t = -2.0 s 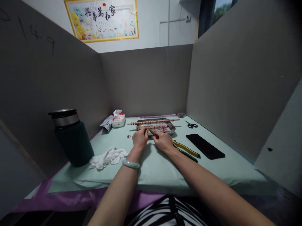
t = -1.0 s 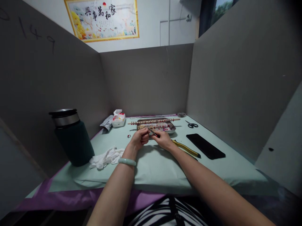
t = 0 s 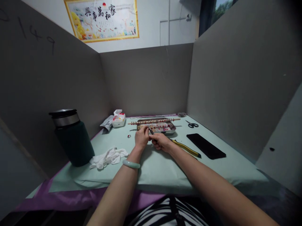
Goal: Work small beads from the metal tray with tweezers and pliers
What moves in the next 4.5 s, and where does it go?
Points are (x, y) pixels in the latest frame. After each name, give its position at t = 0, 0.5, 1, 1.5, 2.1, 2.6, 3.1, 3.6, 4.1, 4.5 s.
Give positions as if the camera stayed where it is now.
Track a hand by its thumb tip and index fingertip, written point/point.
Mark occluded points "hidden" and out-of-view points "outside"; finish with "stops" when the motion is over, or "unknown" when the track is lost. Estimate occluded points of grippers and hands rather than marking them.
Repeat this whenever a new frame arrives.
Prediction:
right hand: (149, 136)/(151, 139) (153, 134)/(154, 136) (155, 135)/(155, 135) (155, 135)/(155, 134) (155, 137)/(157, 139) (153, 136)/(157, 139) (152, 136)/(153, 138) (152, 135)/(154, 138) (150, 134)/(151, 140) (151, 134)/(153, 138)

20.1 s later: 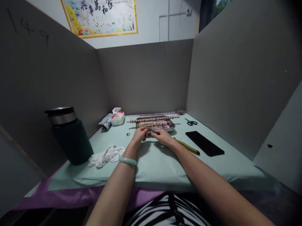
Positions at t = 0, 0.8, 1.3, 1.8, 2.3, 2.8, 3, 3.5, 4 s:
small red bead and wire piece: (148, 130) (149, 130) (142, 132) (139, 136) (149, 130) stops
left hand: (149, 130)/(150, 131) (149, 131)/(151, 130) (145, 126)/(144, 127) (145, 125)/(141, 126) (150, 128)/(149, 130) (150, 128)/(149, 131) (150, 127)/(148, 131) (150, 127)/(149, 131) (149, 129)/(150, 132)

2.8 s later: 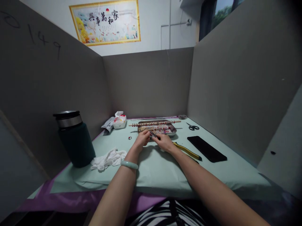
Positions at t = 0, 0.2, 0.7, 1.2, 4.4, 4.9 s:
small black-handled pliers: (155, 136) (155, 135) (155, 135) (154, 134) (155, 149) (155, 149)

